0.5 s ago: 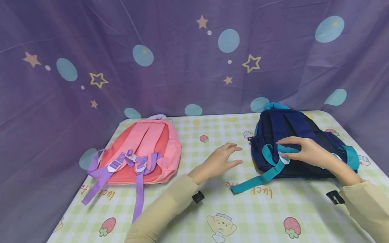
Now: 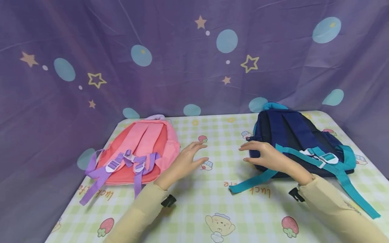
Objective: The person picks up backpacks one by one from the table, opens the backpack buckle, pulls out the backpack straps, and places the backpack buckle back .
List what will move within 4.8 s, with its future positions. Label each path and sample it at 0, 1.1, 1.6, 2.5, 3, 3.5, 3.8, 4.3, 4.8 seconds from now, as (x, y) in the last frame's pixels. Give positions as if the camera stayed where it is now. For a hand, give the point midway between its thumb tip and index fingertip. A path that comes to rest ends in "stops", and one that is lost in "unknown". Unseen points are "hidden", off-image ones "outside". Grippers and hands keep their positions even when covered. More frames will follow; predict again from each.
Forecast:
pink backpack with purple straps: (141, 151) (141, 151) (141, 151) (142, 151) (143, 150) (152, 149) (157, 147) (164, 147) (176, 147)
left hand: (203, 152) (137, 157) (116, 159) (108, 166) (108, 169) (120, 167) (125, 166) (132, 165) (145, 165)
right hand: (237, 155) (190, 167) (174, 170) (158, 175) (161, 176) (171, 172) (176, 171) (184, 172) (198, 172)

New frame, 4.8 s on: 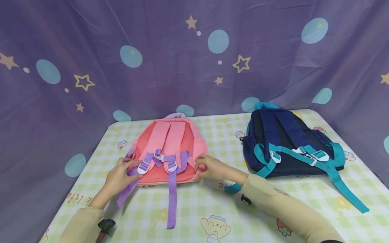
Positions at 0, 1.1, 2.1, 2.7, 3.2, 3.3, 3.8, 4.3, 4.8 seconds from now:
pink backpack with purple straps: (169, 149) (193, 148) (203, 147) stops
left hand: (137, 169) (164, 171) (175, 171) (171, 164) (179, 151) (182, 150) (193, 148) stops
right hand: (193, 175) (222, 172) (233, 171) (231, 166) (218, 157) (216, 156) (204, 154) (198, 154) (196, 154)

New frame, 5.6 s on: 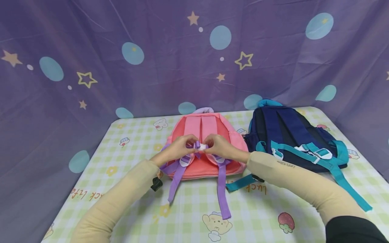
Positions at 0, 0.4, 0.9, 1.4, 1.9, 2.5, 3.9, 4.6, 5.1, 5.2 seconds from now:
left hand: (195, 148) (195, 147) (197, 149) (197, 147) (197, 150) (194, 151) (184, 143) stops

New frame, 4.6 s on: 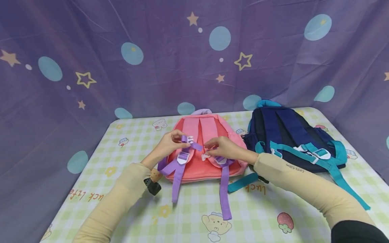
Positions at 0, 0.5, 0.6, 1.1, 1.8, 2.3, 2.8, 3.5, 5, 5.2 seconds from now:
left hand: (184, 142) (186, 142) (186, 143) (188, 144) (190, 146) (189, 145) (190, 146) (192, 146) stops
right hand: (201, 150) (196, 148) (196, 148) (198, 146) (196, 144) stops

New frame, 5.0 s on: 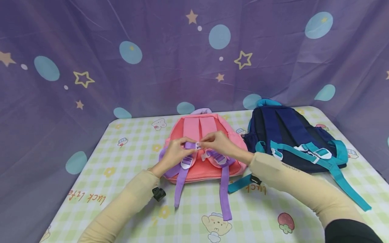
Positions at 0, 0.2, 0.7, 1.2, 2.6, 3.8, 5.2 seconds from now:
left hand: (193, 146) (193, 146) (192, 146) (190, 146) (192, 160) (193, 148) (192, 148)
right hand: (195, 144) (195, 145) (196, 145) (196, 145) (202, 146) (201, 149) (200, 153)

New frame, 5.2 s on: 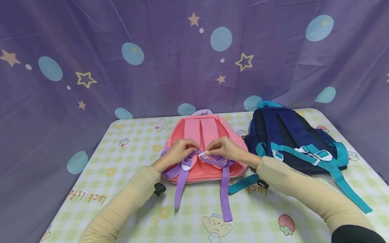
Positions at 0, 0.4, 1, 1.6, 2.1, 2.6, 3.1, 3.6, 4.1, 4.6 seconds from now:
left hand: (193, 148) (192, 147) (191, 145) (190, 145) (189, 145) (190, 146) (192, 148) (192, 148) (186, 160) (183, 171)
right hand: (201, 153) (202, 154) (203, 158) (205, 161) (208, 165) (210, 169) (210, 172) (212, 168) (228, 163) (233, 169)

